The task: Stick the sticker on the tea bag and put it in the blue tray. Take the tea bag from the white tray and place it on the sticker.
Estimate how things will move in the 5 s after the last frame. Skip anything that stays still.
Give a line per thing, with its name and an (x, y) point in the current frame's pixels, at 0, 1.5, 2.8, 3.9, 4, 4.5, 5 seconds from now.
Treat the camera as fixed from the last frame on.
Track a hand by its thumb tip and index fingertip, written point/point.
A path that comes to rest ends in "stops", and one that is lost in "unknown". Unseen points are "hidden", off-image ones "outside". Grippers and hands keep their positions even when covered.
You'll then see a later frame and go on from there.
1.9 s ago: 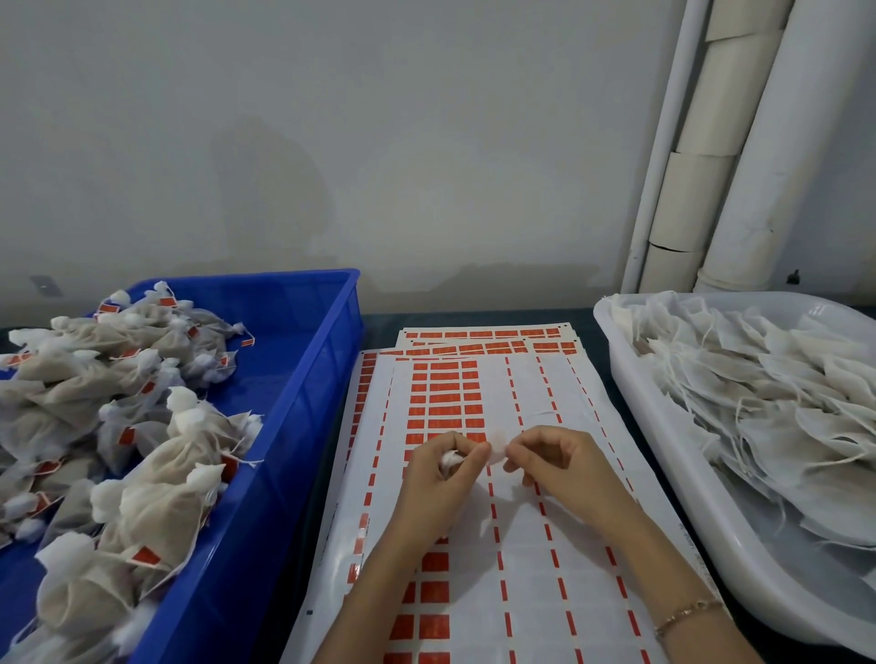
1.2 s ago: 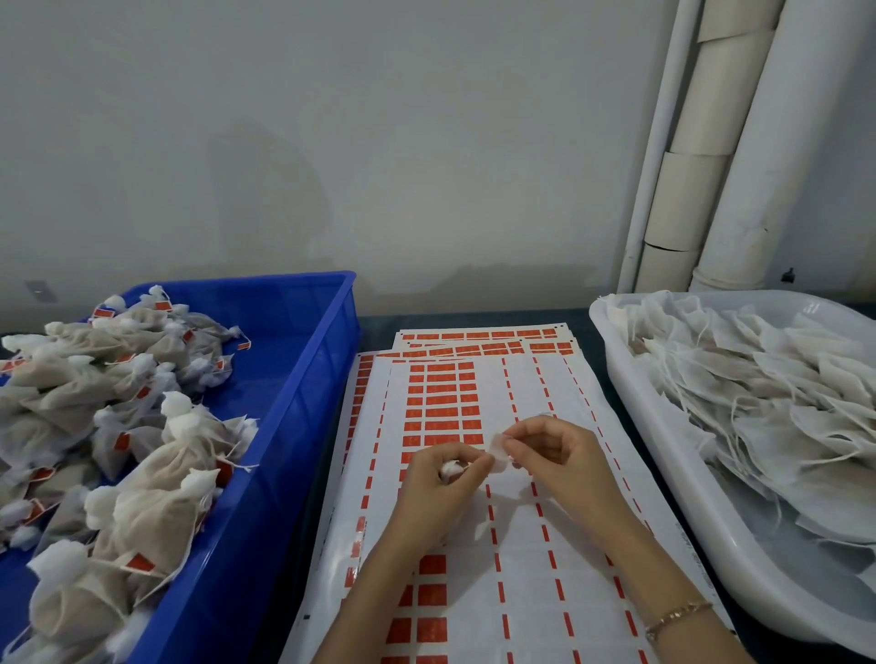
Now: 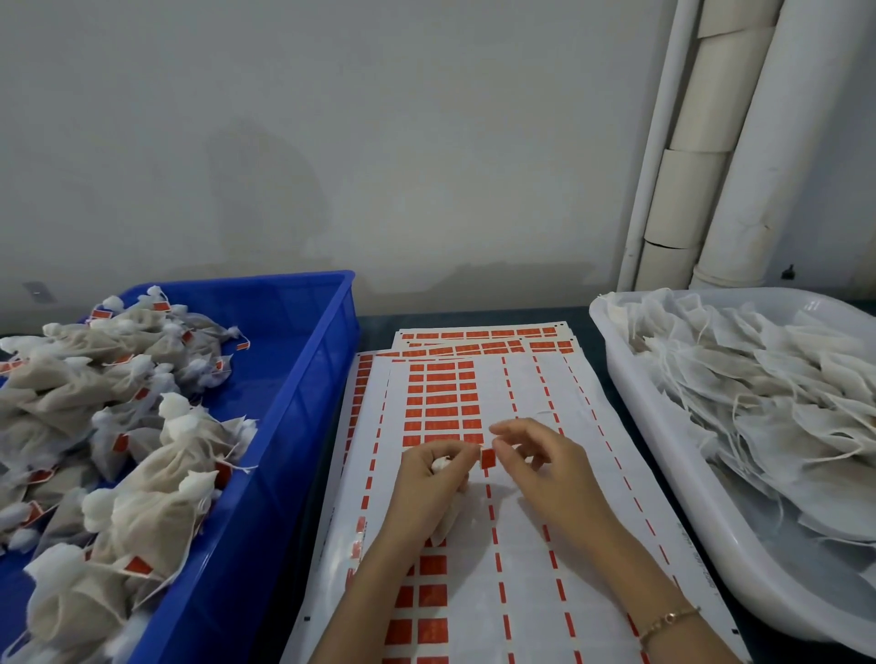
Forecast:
white drawstring tea bag: (446, 500) (406, 437) (135, 472) stops
red folded sticker: (487, 459) hidden hidden hidden hidden (188, 450) (188, 450)
white drawstring tea bag: hidden hidden hidden outside (820, 440) (463, 484) (473, 475)
left hand: (475, 441)/(483, 458) (411, 424)/(409, 390) (784, 451)/(804, 441) outside (831, 385)/(819, 406) (458, 453)/(461, 463) (408, 440)/(428, 445)
right hand: (491, 439)/(489, 426) (386, 458)/(390, 437) (817, 521)/(808, 516) outside (831, 400)/(832, 401) (447, 486)/(459, 454) (498, 455)/(501, 445)

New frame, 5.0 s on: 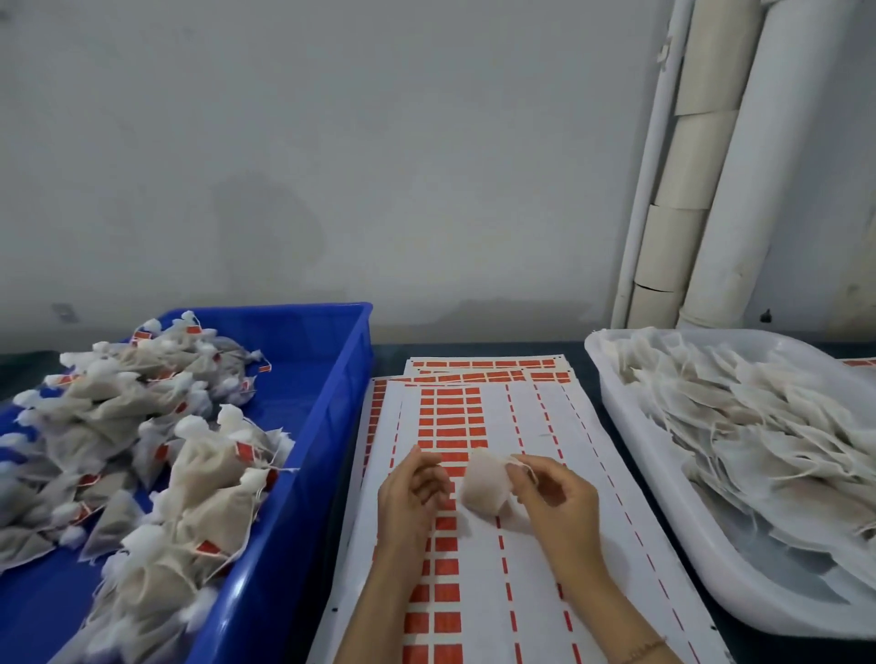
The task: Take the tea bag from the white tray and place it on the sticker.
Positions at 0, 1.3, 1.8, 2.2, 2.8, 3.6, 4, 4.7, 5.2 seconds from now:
white drawstring tea bag: (485, 485) (476, 526) (469, 526) (478, 532) (465, 491) (479, 486) (479, 501) (474, 504) (481, 507)
left hand: (426, 454)/(443, 459) (503, 486)/(518, 484) (460, 455)/(479, 481) (486, 499)/(506, 504) (461, 466)/(475, 459) (483, 490)/(497, 481) (412, 460)/(433, 431) (472, 480)/(483, 480) (472, 482)/(480, 484)
right hand: (506, 468)/(509, 458) (501, 480)/(505, 472) (515, 478)/(520, 472) (552, 452)/(550, 451) (543, 468)/(540, 468) (490, 488)/(486, 486) (488, 489)/(488, 476) (490, 488)/(497, 473) (501, 499)/(498, 482)

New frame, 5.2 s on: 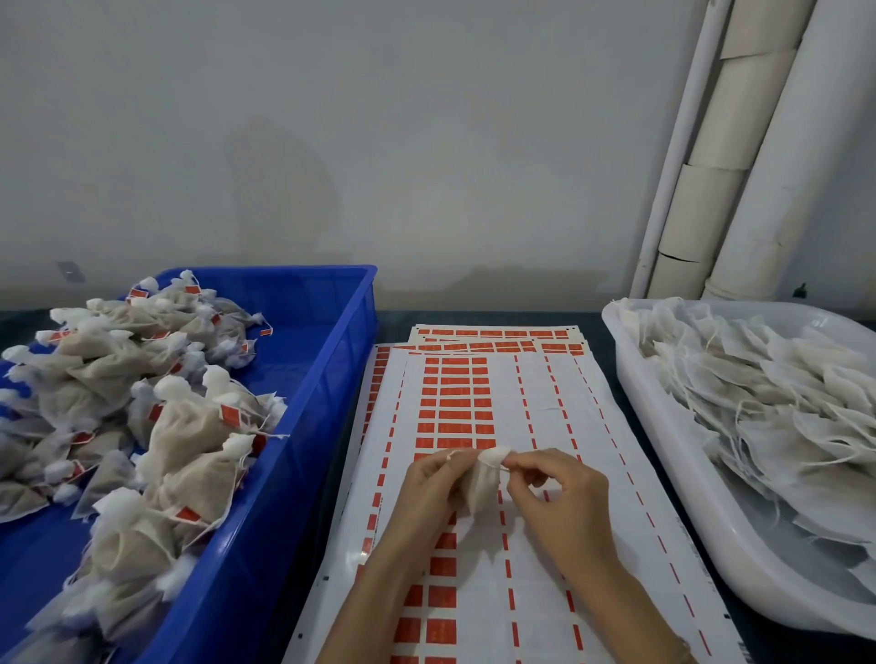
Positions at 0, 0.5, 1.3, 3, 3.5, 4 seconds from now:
white drawstring tea bag: (482, 481) (495, 494) (484, 517) (467, 500) (474, 490) (469, 493)
left hand: (473, 455)/(481, 457) (496, 468)/(503, 465) (480, 458)/(488, 449) unknown
right hand: (503, 474)/(501, 456) (499, 473)/(505, 473) (479, 496)/(473, 475) (475, 488)/(476, 461) (493, 475)/(497, 464) (510, 462)/(513, 458)

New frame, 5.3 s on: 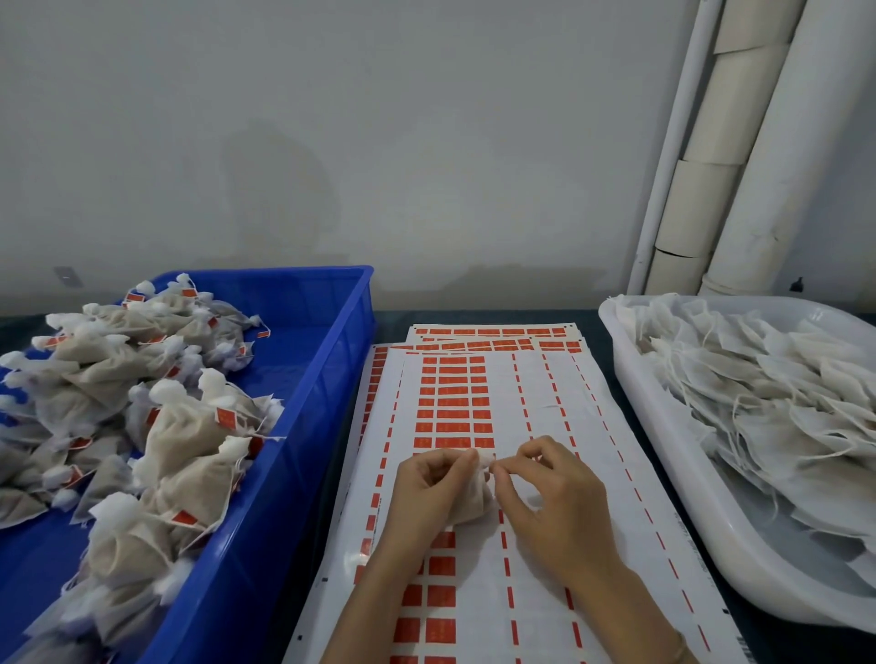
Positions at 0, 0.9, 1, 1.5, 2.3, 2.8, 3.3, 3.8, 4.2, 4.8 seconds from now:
white drawstring tea bag: (469, 494) (476, 484) (477, 485) (474, 489) (448, 444) (442, 440) hidden hidden hidden hidden
left hand: (474, 448)/(478, 455) (471, 445)/(468, 442) (472, 447)/(469, 443) (469, 456)/(481, 457) (463, 411)/(471, 427) (473, 428)/(473, 420) (487, 450)/(476, 423) (491, 450)/(479, 415) (492, 449)/(481, 420) (498, 453)/(491, 436)
right hand: (489, 473)/(494, 464) (496, 450)/(499, 448) (498, 451)/(501, 449) (518, 447)/(513, 442) (508, 419)/(511, 419) (487, 461)/(496, 402) (485, 457)/(492, 408) (493, 459)/(494, 413) (492, 456)/(493, 414) (499, 455)/(491, 428)

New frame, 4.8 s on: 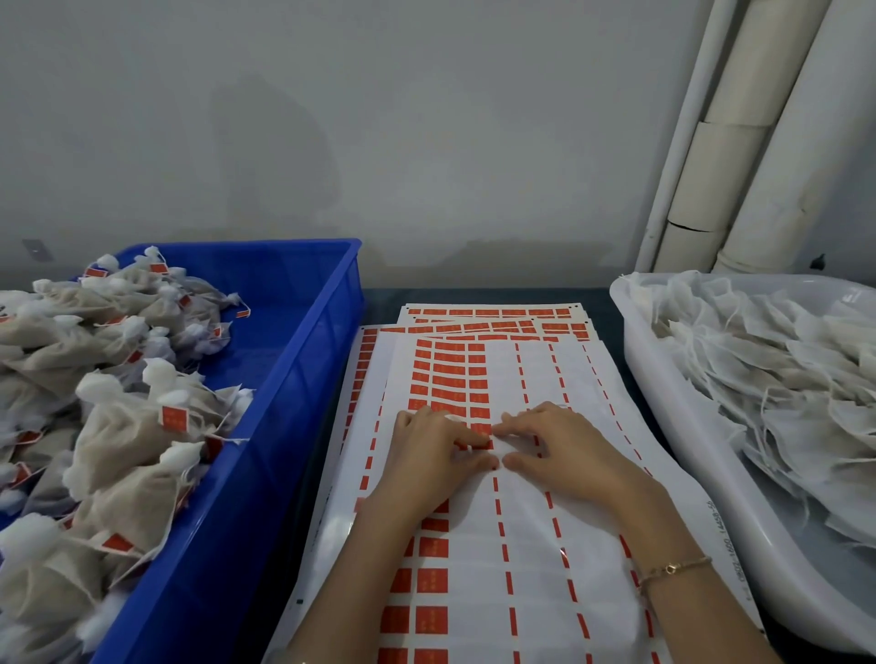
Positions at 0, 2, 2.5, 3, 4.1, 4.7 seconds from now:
white drawstring tea bag: hidden hidden hidden (460, 449) (460, 427) (452, 424)
red folded sticker: (482, 442) (493, 419) (503, 405) (515, 390) (511, 411) (502, 414)
left hand: (497, 448)/(489, 428) (489, 406)/(491, 407) unknown
right hand: (498, 450)/(490, 420) (483, 424)/(484, 404) unknown

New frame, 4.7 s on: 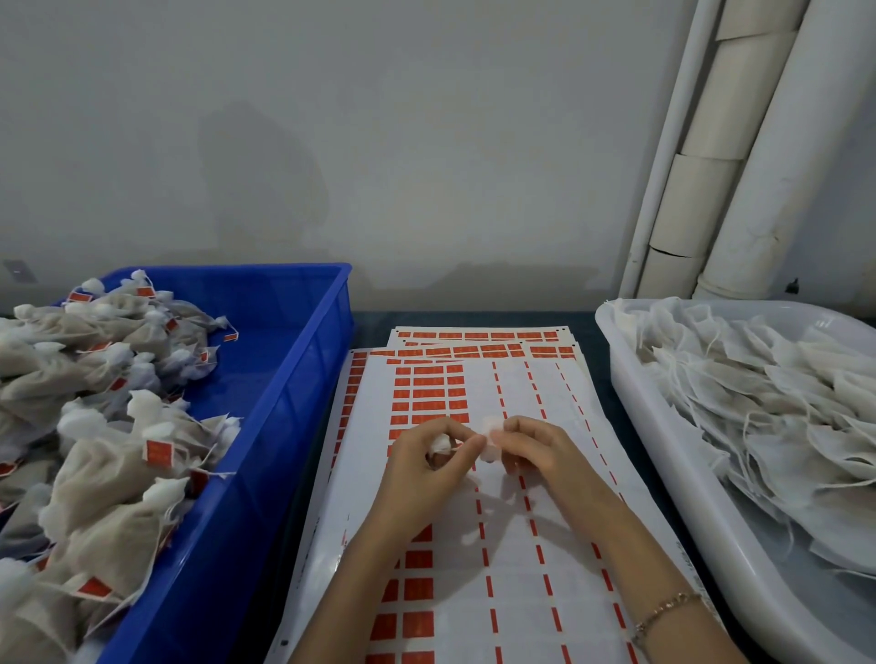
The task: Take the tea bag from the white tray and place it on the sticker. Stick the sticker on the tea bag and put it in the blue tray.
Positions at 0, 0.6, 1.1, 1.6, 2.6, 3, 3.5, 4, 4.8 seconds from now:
white drawstring tea bag: (442, 453) (439, 452) (444, 457) (436, 487) (428, 468) (448, 484) (406, 476) outside hidden
red folded sticker: (491, 442) (487, 434) (493, 437) (478, 439) (472, 434) (497, 441) hidden hidden hidden
left hand: (483, 436)/(483, 441) (480, 432)/(480, 438) (488, 440)/(492, 442) (463, 423)/(467, 443) (470, 422)/(472, 431) (467, 446)/(466, 420) (417, 468)/(413, 444) outside (659, 540)/(681, 515)
right hand: (487, 424)/(484, 443) (491, 437)/(491, 416) (496, 432)/(492, 424) (486, 439)/(481, 423) (482, 429)/(482, 403) (495, 426)/(493, 429) (409, 491)/(410, 457) outside (599, 565)/(589, 568)

